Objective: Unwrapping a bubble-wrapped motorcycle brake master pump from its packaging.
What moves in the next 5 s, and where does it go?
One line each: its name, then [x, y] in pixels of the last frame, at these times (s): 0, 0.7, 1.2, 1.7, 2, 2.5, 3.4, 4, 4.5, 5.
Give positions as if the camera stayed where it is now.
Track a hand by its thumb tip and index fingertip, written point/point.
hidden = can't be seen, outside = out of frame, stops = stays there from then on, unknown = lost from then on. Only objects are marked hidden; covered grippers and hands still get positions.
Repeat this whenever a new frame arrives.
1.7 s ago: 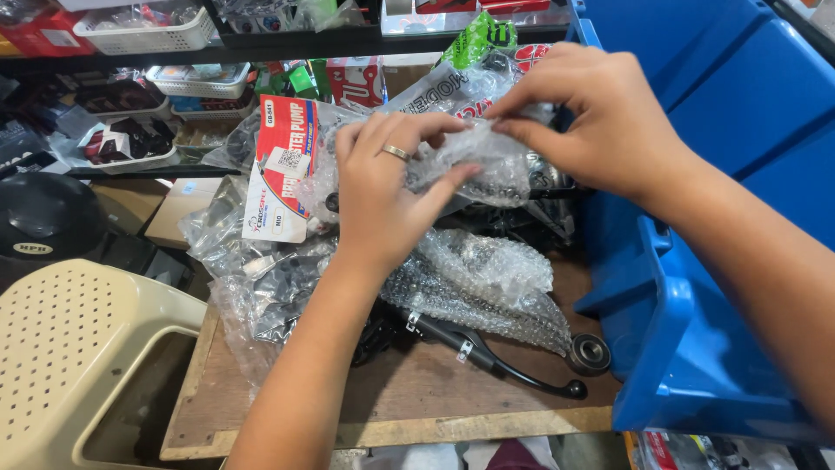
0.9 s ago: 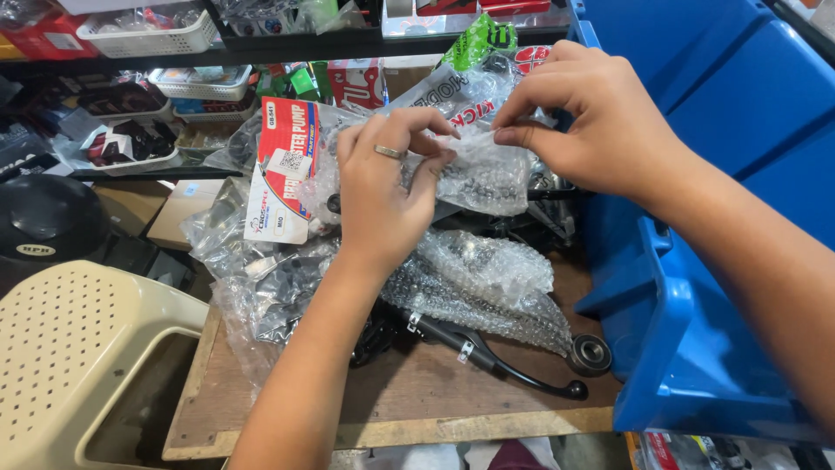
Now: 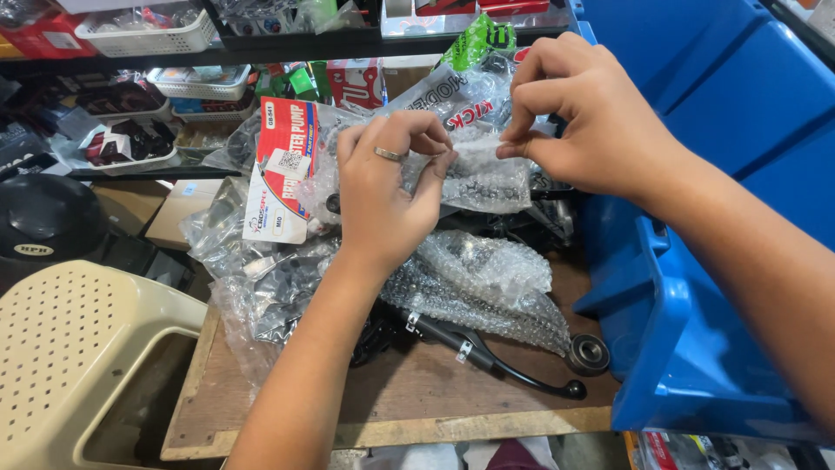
bubble-wrapped brake master pump: [483, 176] [489, 178] [488, 167] [489, 159] [491, 164] [485, 187] [490, 171] [491, 183] [493, 184] [499, 196]
left hand: [443, 161]/[442, 137] [449, 161]/[441, 147] [445, 147]/[437, 127] [477, 167]/[453, 106] [453, 173]/[466, 139] [449, 170]/[446, 178] [481, 177]/[446, 92] [457, 157]/[461, 143] [463, 155]/[461, 147] [464, 158]/[462, 152]
right hand: [508, 152]/[523, 143] [527, 135]/[521, 143] [504, 135]/[496, 109] [505, 135]/[506, 113] [513, 146]/[511, 127] [484, 178]/[483, 138] [497, 126]/[502, 118] [497, 159]/[499, 146] [494, 151]/[496, 137] [500, 158]/[515, 155]

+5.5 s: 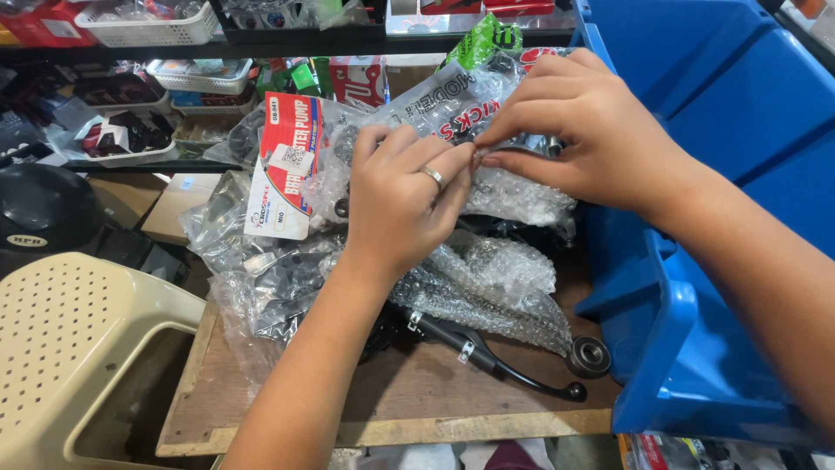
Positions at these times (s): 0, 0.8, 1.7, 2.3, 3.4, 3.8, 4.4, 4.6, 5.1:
bubble-wrapped brake master pump: [506, 197] [510, 211] [506, 217] [497, 201] [497, 210] stops
left hand: [468, 165]/[472, 149] [483, 174]/[481, 165] [479, 169]/[470, 162] [457, 168]/[451, 153] [459, 155]/[457, 148] [463, 154]/[456, 153] [468, 147]/[454, 155] [454, 141]/[451, 142] [460, 182]/[463, 164]
right hand: [490, 160]/[492, 148] [528, 167]/[517, 159] [485, 212]/[479, 144] [537, 165]/[486, 144] [501, 165]/[493, 150] [501, 170]/[504, 159] [494, 165]/[504, 161] [496, 146]/[506, 145] [503, 178]/[499, 162]

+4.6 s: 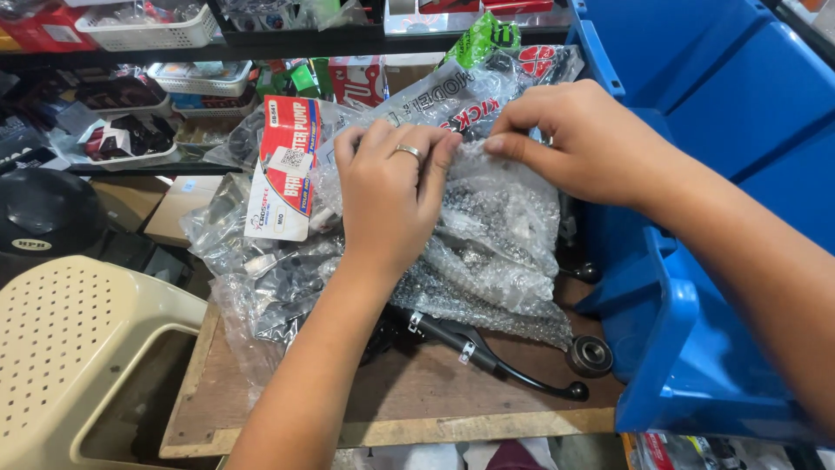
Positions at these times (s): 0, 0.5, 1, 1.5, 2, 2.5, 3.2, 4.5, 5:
left hand: [452, 142]/[448, 142] [458, 182]/[461, 164] [453, 172]/[456, 164] [455, 172]/[458, 160] [464, 165]/[456, 162] [469, 158]/[454, 155] [475, 169]/[463, 175] [470, 172]/[468, 165] [461, 154]/[460, 157]
right hand: [494, 147]/[503, 146] [501, 178]/[497, 162] [500, 183]/[497, 158] [496, 182]/[499, 160] [495, 164]/[515, 166] [488, 158]/[500, 143] [498, 171]/[523, 162] [507, 174]/[494, 173] [499, 171]/[487, 158]

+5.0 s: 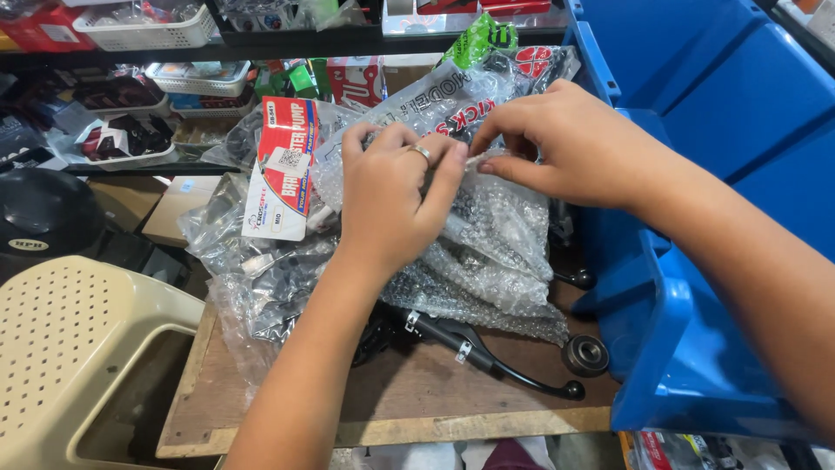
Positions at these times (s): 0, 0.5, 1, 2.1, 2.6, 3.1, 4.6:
left hand: [459, 154]/[459, 157] [462, 165]/[457, 154] [462, 163]/[455, 163] [452, 179]/[448, 158] [457, 171]/[446, 170] [464, 177]/[455, 172] [468, 168]/[456, 174]
right hand: [497, 170]/[485, 157] [485, 194]/[484, 156] [490, 180]/[507, 173] [494, 159]/[486, 151] [495, 183]/[499, 167] [490, 174]/[498, 164] [490, 176]/[500, 168]

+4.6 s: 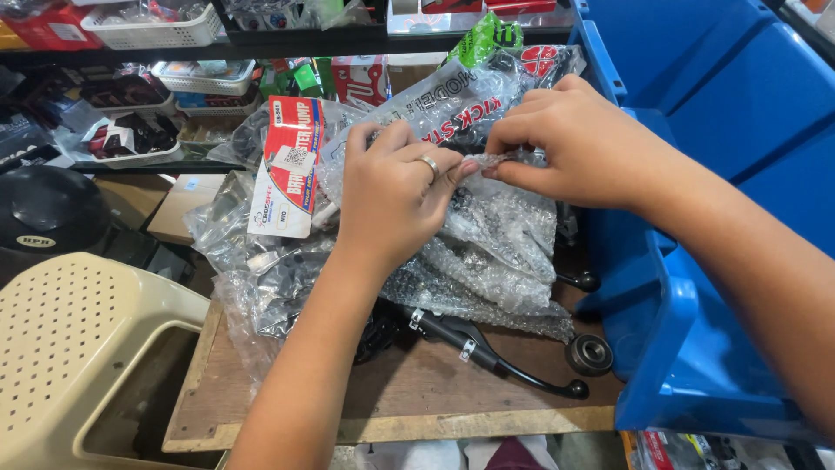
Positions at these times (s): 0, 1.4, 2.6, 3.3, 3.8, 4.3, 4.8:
bubble-wrapped brake master pump: [498, 215] [498, 212] [501, 204] [500, 208] [502, 214] [506, 214] [494, 190]
left hand: [471, 165]/[458, 171] [470, 159]/[462, 155] [469, 185]/[460, 176] [471, 179]/[464, 167] [467, 174]/[471, 171] [474, 187]/[472, 181] [465, 199]/[451, 115]
right hand: [493, 173]/[502, 165] [490, 156]/[499, 152] [489, 216]/[498, 173] [501, 173]/[507, 172] [497, 182]/[499, 170] [499, 184]/[500, 175] [496, 140]/[511, 138]

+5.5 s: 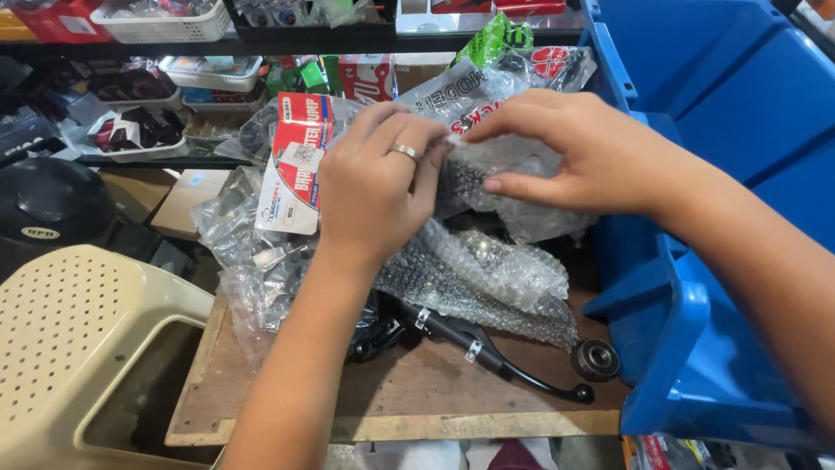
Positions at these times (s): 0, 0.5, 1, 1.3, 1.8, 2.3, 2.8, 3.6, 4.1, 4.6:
bubble-wrapped brake master pump: [501, 189] [510, 188] [512, 195] [515, 202] [513, 204] [517, 203] [516, 203] [507, 208] [511, 213] [519, 217]
left hand: [438, 140]/[438, 131] [470, 160]/[464, 130] [475, 173]/[473, 153] [467, 172]/[462, 167] [475, 168]/[470, 164] [480, 165]/[468, 165] [467, 173]/[457, 168] [457, 178]/[451, 166] [479, 184]/[461, 166] [472, 188]/[472, 171]
right hand: [494, 187]/[477, 136] [512, 165]/[501, 144] [524, 164]/[501, 147] [491, 178]/[498, 157] [500, 171]/[503, 164] [496, 161]/[503, 155] [490, 191]/[496, 155] [496, 183]/[498, 164] [498, 176]/[480, 157] [513, 195]/[492, 163]

